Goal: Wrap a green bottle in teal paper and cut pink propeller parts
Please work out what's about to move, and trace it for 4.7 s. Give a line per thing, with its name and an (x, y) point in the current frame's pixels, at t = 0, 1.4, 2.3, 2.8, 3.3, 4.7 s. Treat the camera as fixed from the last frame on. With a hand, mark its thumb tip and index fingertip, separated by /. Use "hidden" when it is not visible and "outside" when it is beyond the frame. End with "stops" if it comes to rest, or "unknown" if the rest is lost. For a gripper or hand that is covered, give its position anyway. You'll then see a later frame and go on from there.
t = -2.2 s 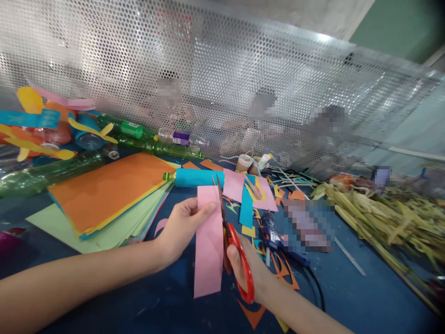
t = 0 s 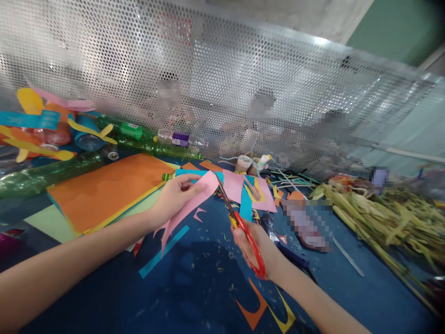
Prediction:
pink paper strip: (187, 205) (176, 197) (177, 206) (182, 208) (183, 208) (187, 188)
red and yellow handled scissors: (236, 220) (223, 240) (225, 240) (225, 240) (226, 242) (227, 237)
left hand: (205, 186)/(205, 180) (201, 197)/(207, 207) (206, 204)/(208, 226) (207, 207)/(210, 225) (207, 208)/(214, 221) (199, 191)/(204, 194)
right hand: (230, 225)/(234, 239) (229, 271)/(214, 261) (227, 267)/(213, 256) (227, 265)/(214, 254) (227, 261)/(210, 245) (228, 250)/(223, 257)

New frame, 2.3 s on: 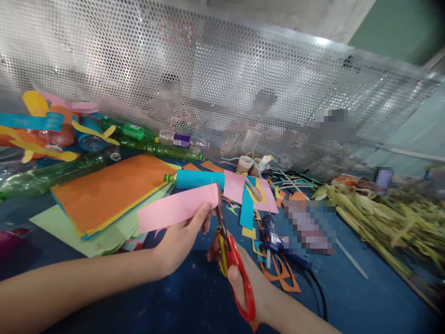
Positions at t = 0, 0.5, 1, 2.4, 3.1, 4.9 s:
pink paper strip: (179, 206) (183, 208) (185, 209) (188, 189) (187, 185) (196, 186)
left hand: (207, 204)/(209, 226) (208, 208)/(211, 226) (208, 209)/(215, 222) (200, 192)/(205, 195) (200, 188)/(205, 186) (207, 194)/(209, 199)
right hand: (228, 268)/(214, 257) (228, 266)/(215, 255) (229, 261)/(211, 246) (229, 250)/(225, 258) (228, 249)/(226, 256) (234, 253)/(219, 251)

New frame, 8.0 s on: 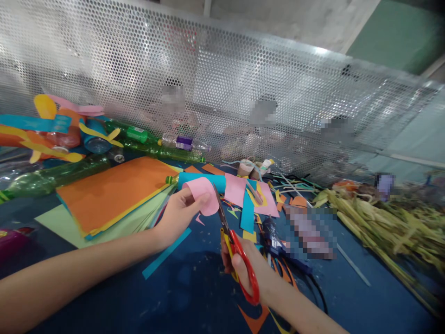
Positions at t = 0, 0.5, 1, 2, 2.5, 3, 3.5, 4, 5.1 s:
pink paper strip: (202, 189) (202, 189) (202, 190) (209, 203) (208, 210) (213, 235) (214, 236) (209, 240) (212, 242)
red and yellow handled scissors: (230, 238) (230, 237) (230, 235) (243, 219) (238, 222) (237, 225) (237, 227) (234, 232) (234, 234)
left hand: (210, 195)/(212, 190) (209, 196)/(211, 191) (208, 195)/(211, 191) (207, 195)/(212, 196) (207, 196)/(210, 197) (216, 206)/(221, 204) (215, 208)/(221, 207) (218, 207)/(220, 212) (217, 210)/(220, 216)
right hand: (230, 254)/(223, 258) (229, 251)/(229, 262) (228, 244)/(228, 256) (219, 234)/(235, 231) (239, 224)/(227, 236) unknown

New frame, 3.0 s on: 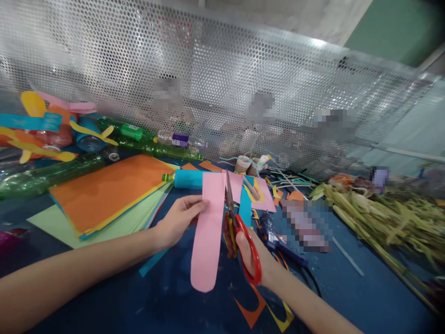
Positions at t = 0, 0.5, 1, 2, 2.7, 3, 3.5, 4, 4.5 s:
pink paper strip: (209, 232) (209, 232) (205, 236) (207, 238) (214, 239) (210, 233) (196, 219) (192, 210) (195, 215)
red and yellow handled scissors: (233, 221) (232, 223) (230, 227) (229, 229) (229, 230) (231, 227) (234, 223) (235, 221) (233, 220)
left hand: (212, 203)/(217, 200) (211, 204)/(216, 203) (213, 203)/(216, 209) (213, 206)/(215, 212) (215, 208)/(217, 217) (213, 206)/(216, 213) (209, 197)/(211, 206) (206, 192)/(206, 199) (205, 189)/(208, 183)

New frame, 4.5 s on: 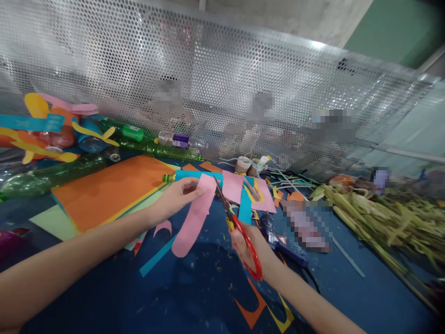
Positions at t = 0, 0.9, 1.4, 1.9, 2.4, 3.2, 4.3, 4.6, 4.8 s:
pink paper strip: (195, 215) (186, 213) (187, 213) (186, 213) (185, 207) (178, 206) (181, 193) (181, 196) (181, 199)
red and yellow handled scissors: (233, 220) (230, 228) (231, 229) (231, 229) (232, 228) (231, 227) (225, 237) stops
left hand: (205, 189)/(208, 183) (206, 191)/(207, 198) (206, 194)/(209, 198) (206, 193)/(208, 199) (205, 192)/(202, 200) (200, 185)/(198, 180) (195, 196)/(199, 212) unknown
right hand: (228, 229)/(233, 240) (230, 244)/(225, 249) (231, 244)/(227, 248) (233, 241)/(230, 247) (236, 240)/(236, 248) (227, 238)/(237, 247) (231, 260)/(229, 260) (227, 259)/(220, 262) (228, 259)/(220, 262)

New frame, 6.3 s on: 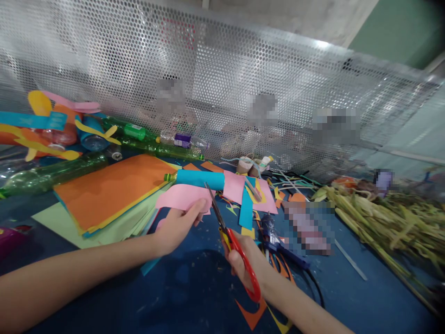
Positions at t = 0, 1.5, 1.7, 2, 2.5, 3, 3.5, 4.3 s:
pink paper strip: (184, 197) (178, 183) (180, 183) (182, 182) (180, 175) (183, 176) (185, 180) (186, 179)
left hand: (203, 200)/(199, 219) (204, 193)/(204, 194) (203, 192)/(203, 190) (201, 190)/(199, 185) (196, 185)/(193, 178) (196, 185)/(195, 179) (200, 191)/(196, 180) (202, 192)/(197, 188)

